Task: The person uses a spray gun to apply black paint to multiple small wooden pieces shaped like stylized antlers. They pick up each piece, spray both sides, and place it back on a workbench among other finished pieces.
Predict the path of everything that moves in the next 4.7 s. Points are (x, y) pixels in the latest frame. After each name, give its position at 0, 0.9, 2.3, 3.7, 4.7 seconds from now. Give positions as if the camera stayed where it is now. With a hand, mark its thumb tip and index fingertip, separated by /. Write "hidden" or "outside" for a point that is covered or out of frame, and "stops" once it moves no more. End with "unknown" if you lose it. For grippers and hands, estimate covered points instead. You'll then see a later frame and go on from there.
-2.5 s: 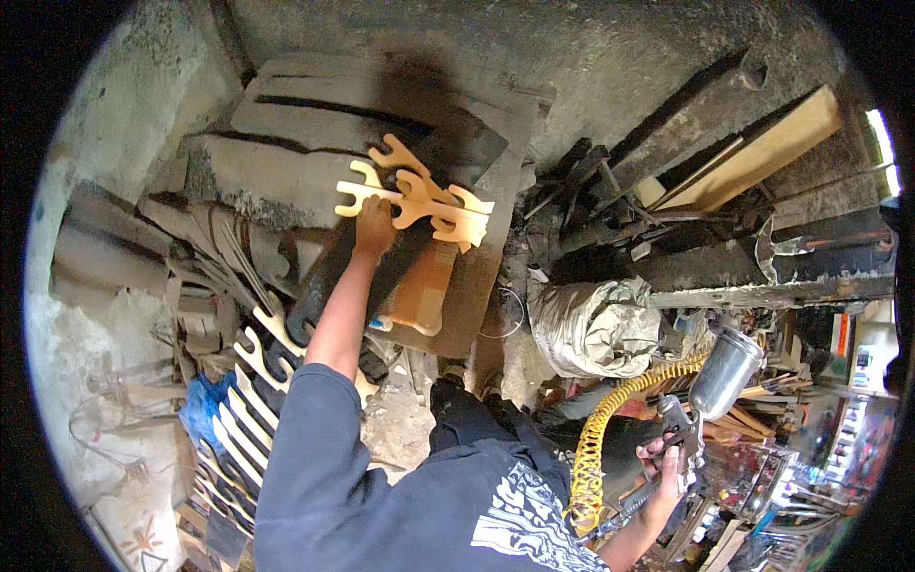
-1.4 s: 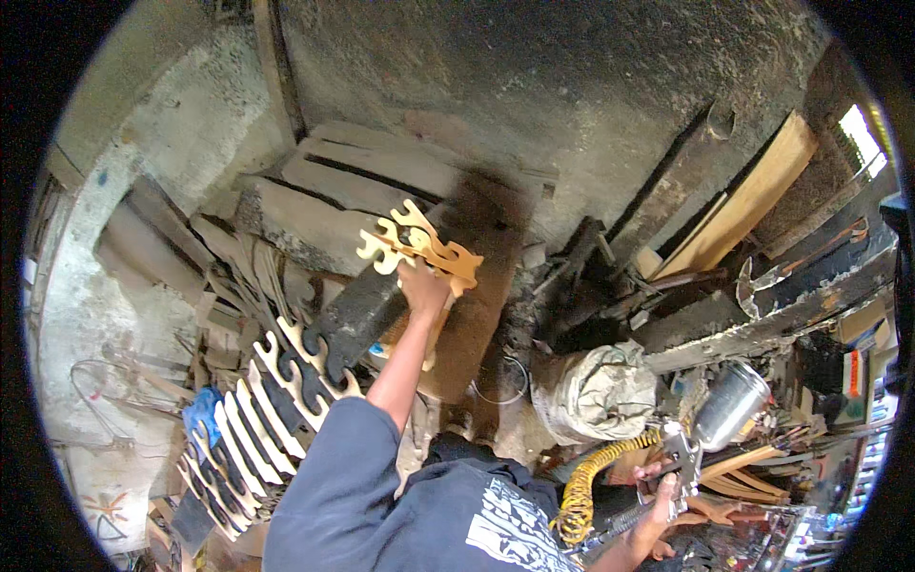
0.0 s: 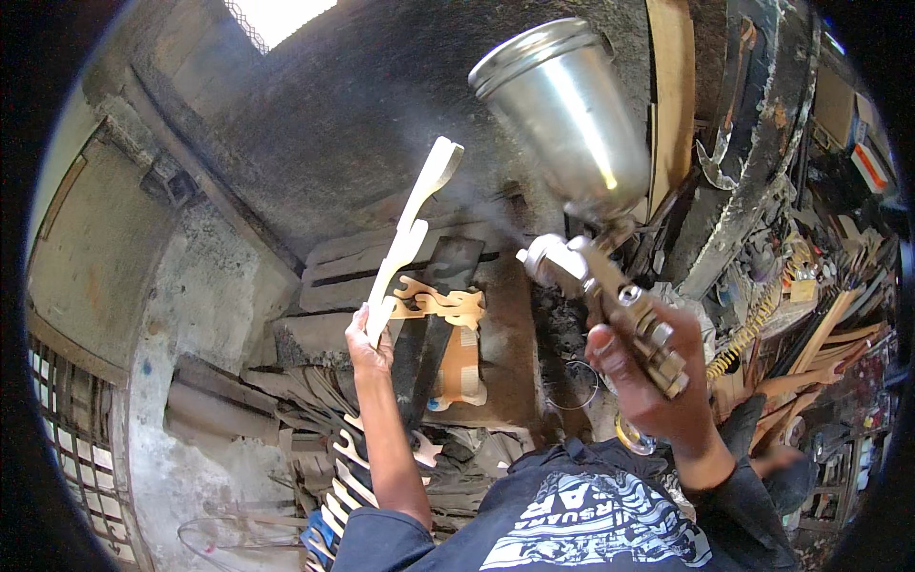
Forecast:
metal spray gun with paint cup: (593, 229) (572, 225) (619, 262) (625, 260) (605, 286)
yellow coiled air hose: (732, 350) (706, 340) (699, 324) stops
antler-shaped wooden piece: (406, 239) (399, 253) (344, 292) (381, 298) (283, 280)
left hand: (363, 304)/(369, 304) (354, 304)/(360, 300) (386, 314)/(374, 309) (329, 316)/(327, 315) (296, 352)/(303, 341)
right hand: (589, 335)/(603, 326) (568, 332)/(579, 299) (621, 362)/(601, 311) (609, 356)/(603, 307) (635, 381)/(603, 332)

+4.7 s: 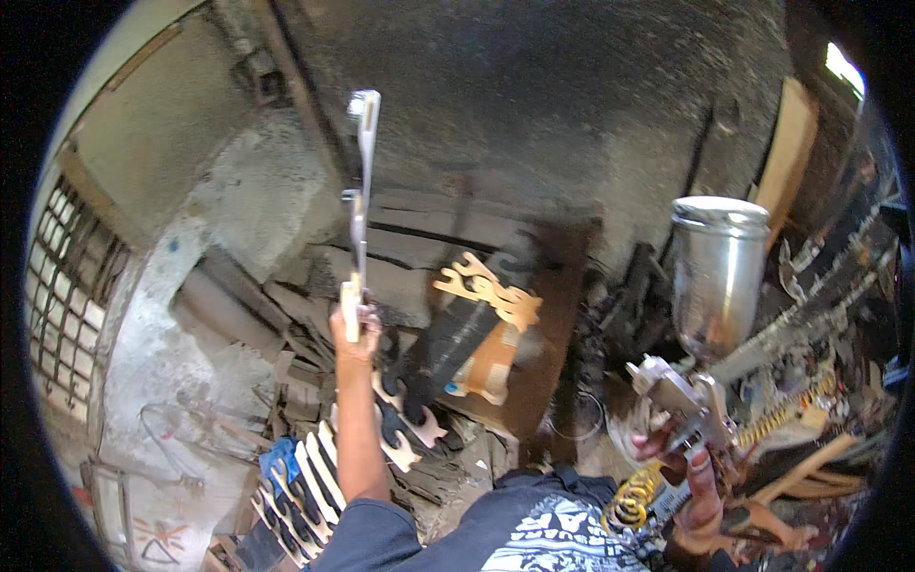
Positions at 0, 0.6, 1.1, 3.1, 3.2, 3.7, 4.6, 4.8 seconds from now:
metal spray gun with paint cup: (701, 357) (748, 351) (661, 384) (622, 335) (623, 333) (628, 317) (632, 323) (625, 329)
yellow coiled air hose: (761, 426) (659, 494) (653, 532) (724, 449) (724, 449) (721, 457) (715, 464) (715, 467)
antler-shaped wooden piece: (359, 214) (406, 323) (413, 314) (436, 223) (437, 224) (461, 233) (508, 254) (502, 264)
left hand: (344, 291)/(357, 282) (365, 325)/(370, 316) (357, 313)/(361, 301) (418, 288)/(403, 288) (419, 289)/(404, 289) (440, 295)/(426, 294) (504, 269)/(490, 270) (485, 284)/(480, 278)
right hand: (701, 454)/(673, 395) (710, 453)/(700, 401) (658, 513)/(668, 482) (591, 452)/(599, 418) (589, 449)/(597, 415) (586, 431)/(599, 395) (587, 418)/(603, 391) (591, 418)/(607, 395)

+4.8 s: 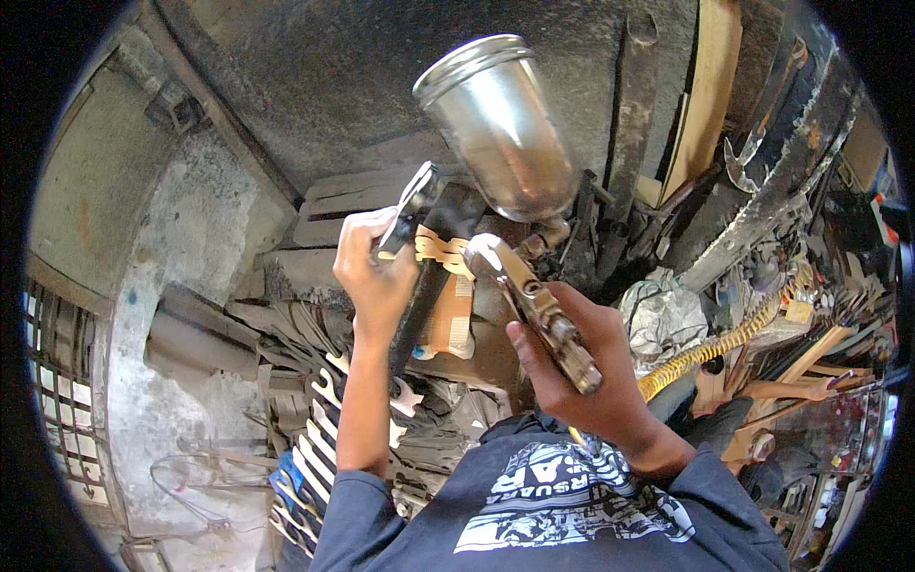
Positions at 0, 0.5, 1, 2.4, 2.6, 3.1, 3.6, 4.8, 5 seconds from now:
metal spray gun with paint cup: (532, 232) (560, 219) (556, 211) (588, 248) (540, 270) (484, 278) (580, 211) (647, 182) (629, 199)
yellow coiled air hose: (683, 365) (702, 344) (677, 354) (686, 360) (657, 371) (646, 380) (695, 351) (764, 350) (758, 363)
antler-shaped wooden piece: (407, 207) (365, 217) (373, 242) (282, 261) (291, 235) (318, 226) (288, 243) (384, 203) (401, 188)
left hand: (397, 232)/(387, 226) (327, 288)/(304, 295) (359, 282)/(329, 299) (235, 289)/(220, 297) (278, 235)/(259, 253) (293, 226)/(276, 229) (216, 310)/(213, 311) (378, 283)/(387, 278) (400, 267)/(407, 265)
right hand: (521, 335)/(532, 307) (549, 326)/(560, 305) (519, 302)/(531, 289) (561, 342)/(555, 314) (524, 366)/(522, 335) (489, 365)/(492, 347) (569, 311)/(563, 287) (630, 321)/(628, 292) (610, 322)/(611, 299)

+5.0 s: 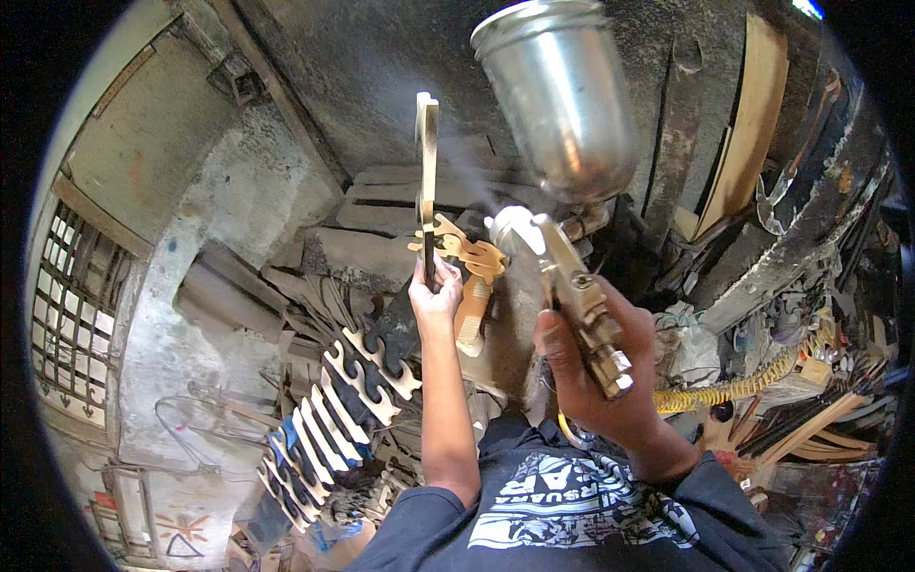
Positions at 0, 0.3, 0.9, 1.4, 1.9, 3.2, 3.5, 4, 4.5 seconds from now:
metal spray gun with paint cup: (579, 212) (545, 230) (547, 233) (450, 243) (445, 236) (569, 310) (609, 333) (668, 400) (659, 349)
yellow coiled air hose: (701, 398) (672, 404) (605, 370) (548, 390) (528, 394) (491, 388) (513, 375) (589, 361) (561, 393)
antler-shaped wooden piece: (427, 186) (427, 182) (334, 252) (282, 268) (274, 284) (391, 329) stops
antler-shaped wooden piece: (465, 253) (465, 253) (465, 253) (465, 253) (465, 253) (465, 253) (465, 253) (456, 252) (478, 307)
left hand: (417, 257)/(423, 256) (413, 251)/(423, 251) (305, 299)/(296, 293) (246, 312)/(240, 313) (233, 329)/(228, 325) (373, 308)/(363, 314) (479, 286)/(477, 290) (465, 257)/(463, 261) (461, 337)/(472, 338)
right hand: (543, 322)/(552, 302) (517, 332)/(526, 317) (531, 314)/(521, 281) (437, 328)/(448, 301) (445, 295)/(442, 300) (547, 379)/(552, 353) (572, 393)/(581, 368) (611, 454)/(627, 425) (604, 400)/(612, 378)

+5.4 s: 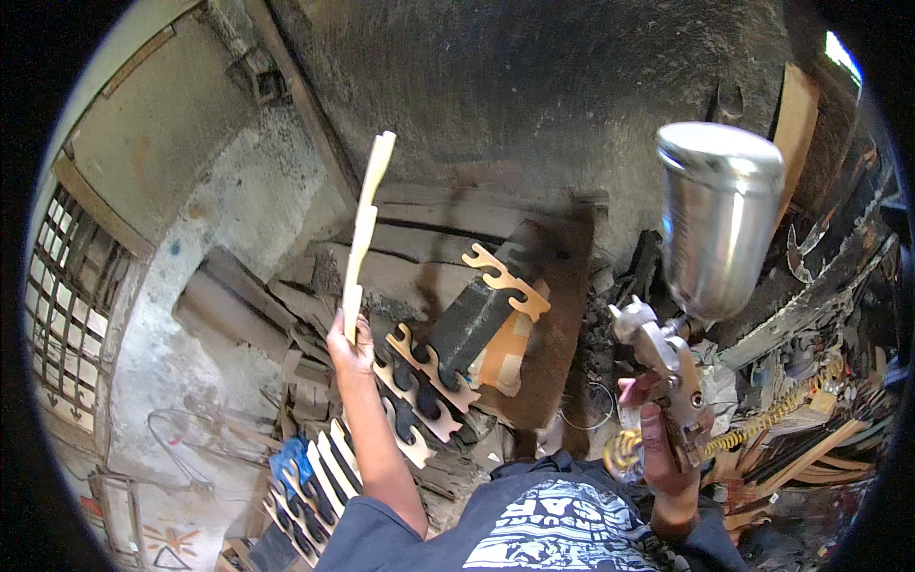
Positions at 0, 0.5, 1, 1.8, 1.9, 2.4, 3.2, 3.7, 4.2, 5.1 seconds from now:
metal spray gun with paint cup: (689, 317) (623, 241) (644, 243) (619, 276) (591, 287) (545, 318) (547, 320) (656, 357) (562, 333) (674, 350)
yellow coiled air hose: (736, 436) (737, 431) (737, 448) (720, 469) (722, 465) (696, 481) (695, 471) (711, 461) (679, 460) (738, 435)
antler-shaped wooden piece: (365, 232) (427, 239) (422, 253) (431, 251) (434, 251) (432, 229) (445, 242) (366, 276) (413, 274) (398, 325)
left hand: (337, 308)/(349, 304) (371, 308)/(376, 306) (365, 314)/(371, 311) (369, 299)/(375, 298) (372, 299)/(378, 299) (398, 286)/(403, 284) (408, 291)/(416, 288) (414, 330)/(406, 326) (369, 330)/(365, 326) (362, 323)/(355, 313)
right hand: (642, 401)/(644, 377) (602, 333)/(606, 324) (614, 340)/(620, 322) (589, 379)/(588, 360) (583, 386)/(583, 361) (546, 411)/(552, 398) (555, 414)/(557, 401) (621, 440)/(619, 410) (540, 428)/(553, 408) (634, 443)/(634, 407)

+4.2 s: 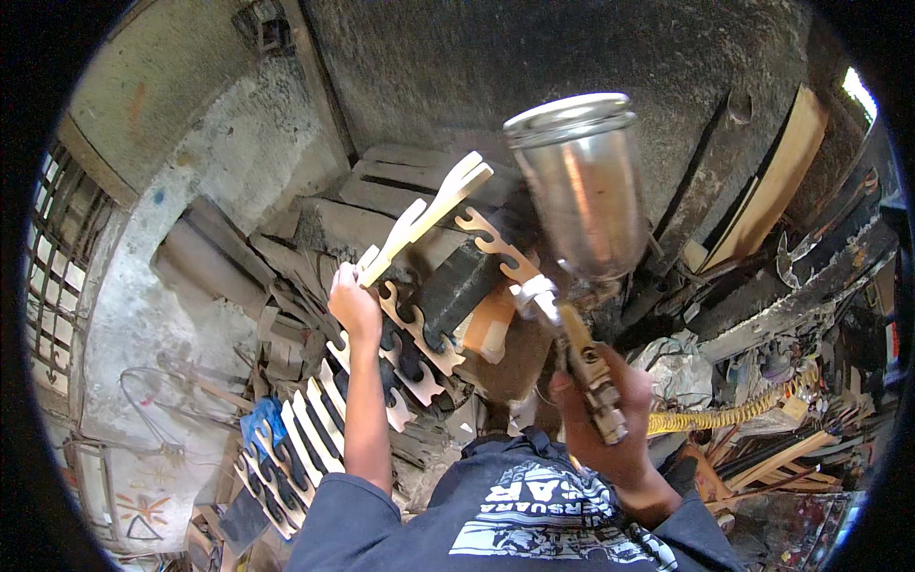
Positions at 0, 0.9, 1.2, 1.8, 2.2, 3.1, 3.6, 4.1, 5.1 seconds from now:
metal spray gun with paint cup: (583, 286) (687, 315) (638, 326) (594, 331) (632, 323) (609, 325) (647, 310) (578, 280) (587, 325)
yellow coiled air hose: (693, 420) (745, 401) (734, 409) (713, 422) (718, 419) (732, 431) (720, 431) (671, 435) (673, 440)
antler-shaped wooden piece: (415, 225) (392, 278) (363, 268) (384, 280) (390, 237) (376, 279) (374, 221) (472, 237) (360, 193)
left hand: (360, 282)/(356, 276) (353, 273)/(346, 263) (336, 271)/(331, 263) (336, 269)/(328, 265) (313, 291)/(307, 278) (311, 268)/(322, 267) (332, 295)/(346, 291) (525, 365)/(503, 345) (347, 261)/(339, 250)
right hand: (556, 382)/(569, 362) (647, 403)/(644, 369) (618, 432)/(620, 412) (583, 431)/(582, 405) (616, 414)/(606, 386) (591, 449)/(598, 424) (623, 397)/(619, 369) (536, 355)/(539, 325) (566, 407)/(563, 384)

